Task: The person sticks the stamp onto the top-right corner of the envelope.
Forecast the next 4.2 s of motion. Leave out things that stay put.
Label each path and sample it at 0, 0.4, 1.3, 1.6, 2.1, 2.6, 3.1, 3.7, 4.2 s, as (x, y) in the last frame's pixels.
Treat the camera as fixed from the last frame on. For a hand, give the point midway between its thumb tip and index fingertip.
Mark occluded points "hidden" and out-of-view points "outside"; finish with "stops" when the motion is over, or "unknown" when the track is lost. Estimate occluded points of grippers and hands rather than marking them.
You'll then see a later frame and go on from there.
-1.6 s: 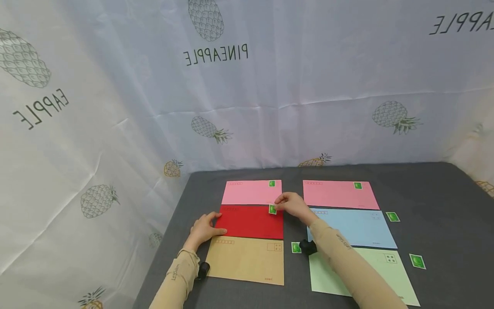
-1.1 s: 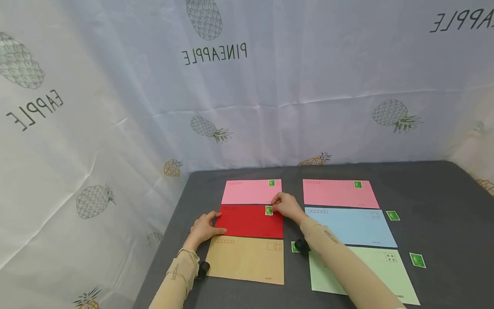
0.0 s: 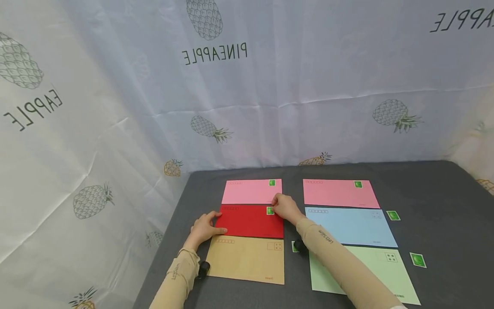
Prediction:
left hand: (222, 225) (222, 226) (222, 225) (222, 224) (222, 224) (225, 221) (243, 215) (268, 212) (291, 215)
right hand: (272, 210) (273, 210) (273, 209) (274, 208) (273, 205) (274, 202) (284, 202) (298, 204) (313, 204)

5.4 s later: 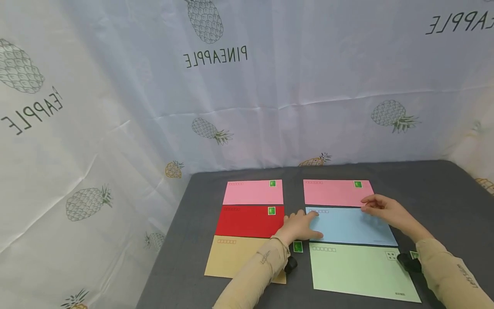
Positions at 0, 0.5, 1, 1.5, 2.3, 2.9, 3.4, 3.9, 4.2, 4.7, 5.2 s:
green postage stamp: (393, 215) (393, 215) (393, 215) (391, 214) (391, 213) (391, 214) (391, 213) (390, 213) (390, 212) (389, 211) (382, 208)
right hand: (365, 207) (386, 208) (397, 209) (401, 213) (402, 214) (401, 214) (400, 213) (400, 215) (401, 214) (397, 211) (388, 207)

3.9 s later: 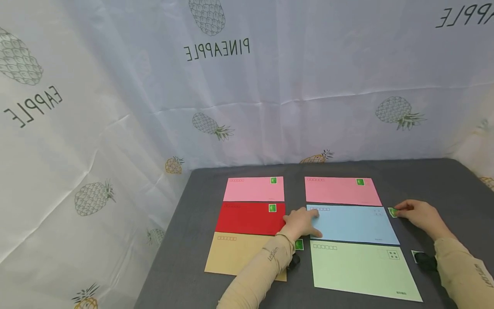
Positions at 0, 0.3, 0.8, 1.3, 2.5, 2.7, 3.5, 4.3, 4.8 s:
green postage stamp: (394, 212) (394, 211) (392, 210) (385, 207) (371, 211) stops
right hand: (403, 214) (404, 213) (400, 210) (391, 206) (378, 211) stops

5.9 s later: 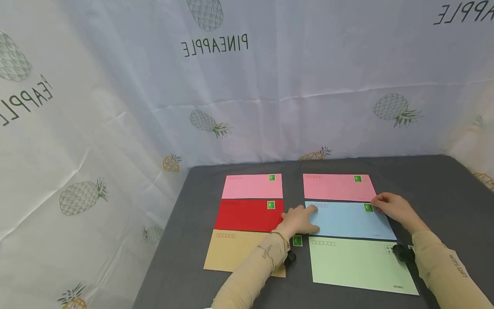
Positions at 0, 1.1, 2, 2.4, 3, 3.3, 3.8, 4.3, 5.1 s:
left hand: (319, 222) (318, 218) (292, 217) (278, 228) (248, 246) (238, 254) (227, 258) (221, 257) (221, 257)
right hand: (377, 204) (369, 201) (334, 207) (316, 217) (301, 236) (299, 240) stops

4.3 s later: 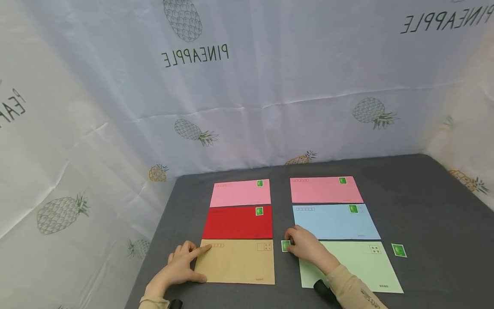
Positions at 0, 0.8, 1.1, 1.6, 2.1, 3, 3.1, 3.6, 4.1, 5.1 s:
green postage stamp: (286, 246) (285, 247) (274, 247) (262, 246) stops
left hand: (208, 266) (208, 266) (208, 266) (207, 266) (208, 266) (208, 266) (208, 267) (208, 266) (208, 266) (214, 256)
right hand: (289, 249) (287, 248) (277, 247) (265, 243) (263, 243) (262, 245) (262, 245) (264, 251) (263, 249) (272, 247)

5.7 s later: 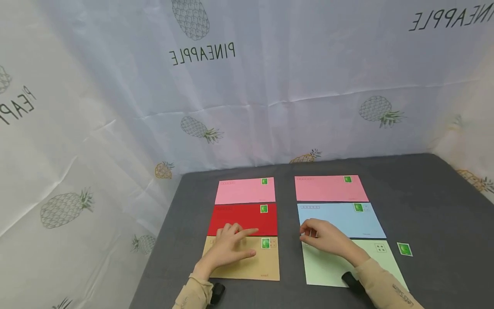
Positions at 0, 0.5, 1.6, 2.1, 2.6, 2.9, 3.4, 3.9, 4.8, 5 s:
green postage stamp: (404, 249) (404, 249) (404, 249) (404, 249) (406, 249) (406, 249) (405, 250) (401, 249) (371, 245) (371, 245)
left hand: (257, 245) (296, 248) (321, 265) stops
right hand: (303, 241) (327, 242) (386, 242) (398, 247) (404, 250) (404, 250) (405, 249) (401, 246) (373, 244) (372, 244)

